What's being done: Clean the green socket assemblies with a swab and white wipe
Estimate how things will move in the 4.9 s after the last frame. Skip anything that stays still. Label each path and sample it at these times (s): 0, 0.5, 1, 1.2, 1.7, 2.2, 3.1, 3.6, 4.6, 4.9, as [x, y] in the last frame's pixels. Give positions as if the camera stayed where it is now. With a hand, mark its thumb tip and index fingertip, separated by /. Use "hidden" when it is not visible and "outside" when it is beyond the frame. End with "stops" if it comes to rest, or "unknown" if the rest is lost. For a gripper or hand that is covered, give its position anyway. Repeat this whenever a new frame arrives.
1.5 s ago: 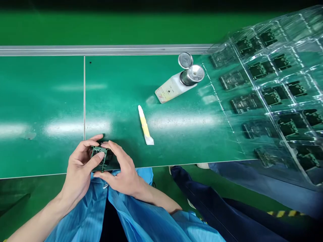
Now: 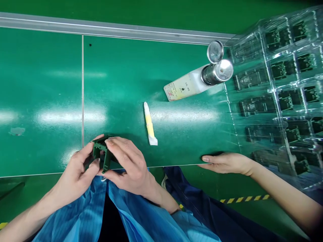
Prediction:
green socket assembly: [102, 154] [111, 156] [108, 156] [108, 155] [105, 155] [110, 150] [111, 150] [110, 149] [110, 146] [108, 145]
yellow and white swab: [149, 124] [149, 124] [149, 124] [149, 124] [149, 124] [149, 124] [149, 124] [148, 120] [152, 145] [134, 160]
left hand: [103, 156]/[105, 137] [104, 170]/[101, 137] [101, 168]/[101, 137] [102, 166]/[102, 137] [100, 163]/[99, 138] [106, 161]/[106, 134] [107, 161]/[106, 134] [107, 160]/[107, 135] [108, 159]/[104, 132] [108, 157]/[101, 132]
right hand: [98, 171]/[106, 140] [109, 180]/[117, 140] [104, 176]/[111, 140] [104, 172]/[112, 140] [104, 168]/[110, 135] [110, 163]/[116, 133] [110, 163]/[116, 134] [149, 137]/[146, 132] [156, 149]/[153, 146] [145, 162]/[136, 161]

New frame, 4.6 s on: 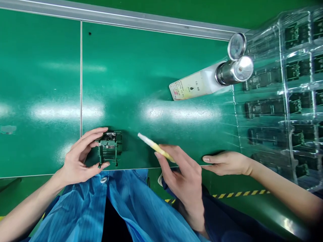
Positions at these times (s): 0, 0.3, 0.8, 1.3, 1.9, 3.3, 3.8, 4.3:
yellow and white swab: [155, 147] [135, 163] [120, 154] [120, 155] [126, 154] [127, 153] [128, 154] [125, 158]
right hand: [158, 151]/[155, 147] [147, 165]/[138, 164] [127, 160]/[122, 157] [127, 157]/[122, 157] [134, 153]/[124, 153] [139, 154]/[126, 151] [138, 153]/[125, 152] [130, 160]/[122, 156]

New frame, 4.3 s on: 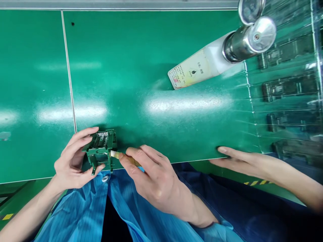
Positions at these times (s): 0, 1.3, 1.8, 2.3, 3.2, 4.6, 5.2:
green socket assembly: [101, 150] [101, 148] [101, 147] [103, 147] [102, 147] [104, 148] [111, 145]
yellow and white swab: [123, 157] [142, 153] [159, 130] [161, 128] [163, 126] [169, 129] [169, 129]
left hand: [105, 161]/[92, 136] [103, 161]/[91, 136] [103, 158]/[90, 134] [104, 157]/[93, 133] [104, 158]/[94, 135] [103, 158]/[95, 135] [108, 154]/[102, 131]
right hand: [128, 159]/[120, 155] [153, 154]/[146, 153] [163, 135]/[161, 128] unknown

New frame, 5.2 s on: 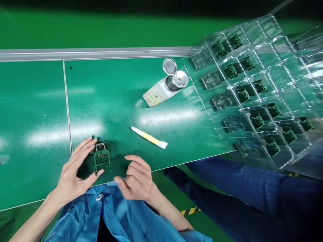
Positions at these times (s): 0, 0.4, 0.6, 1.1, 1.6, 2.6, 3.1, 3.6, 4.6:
left hand: [100, 166]/[95, 144] [75, 158]/[62, 137] [59, 140]/[51, 126] [62, 137]/[55, 126] [62, 137]/[55, 127] stops
right hand: [117, 176]/[128, 187] [162, 147]/[164, 155] [152, 141]/[163, 131] [150, 138]/[153, 137] [128, 173]/[111, 168] [150, 138]/[154, 139] [116, 171]/[108, 163] [113, 173]/[98, 160] [110, 176]/[98, 157]

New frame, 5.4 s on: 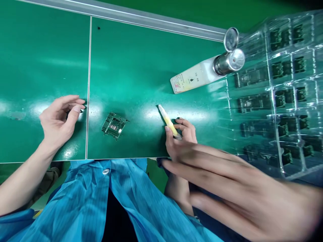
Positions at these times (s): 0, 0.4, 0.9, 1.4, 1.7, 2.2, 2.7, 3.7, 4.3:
green socket assembly: [115, 125] [115, 125] [115, 127] [115, 121] [115, 121] [120, 122] [120, 126] [121, 132] [119, 133]
yellow and white swab: [169, 122] [170, 122] [173, 123] [183, 124] stops
left hand: [82, 103]/[78, 94] [88, 118]/[85, 97] [111, 136]/[115, 112] [112, 133]/[107, 112] [109, 132]/[108, 112] [113, 127]/[118, 108] [115, 130]/[119, 111] [117, 142]/[116, 119] [115, 144]/[114, 120]
right hand: [177, 170]/[156, 147] [168, 125]/[172, 126] [171, 125]/[176, 124] [86, 171]/[94, 147] [82, 166]/[93, 143] [113, 155]/[113, 146] [122, 169]/[125, 152] [184, 158]/[156, 165] [176, 156]/[152, 162]

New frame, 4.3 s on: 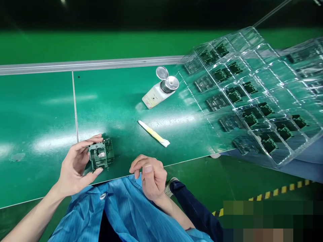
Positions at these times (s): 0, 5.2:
green socket assembly: [101, 154] [69, 111]
right hand: [146, 163]/[132, 174] [151, 129]/[150, 141]

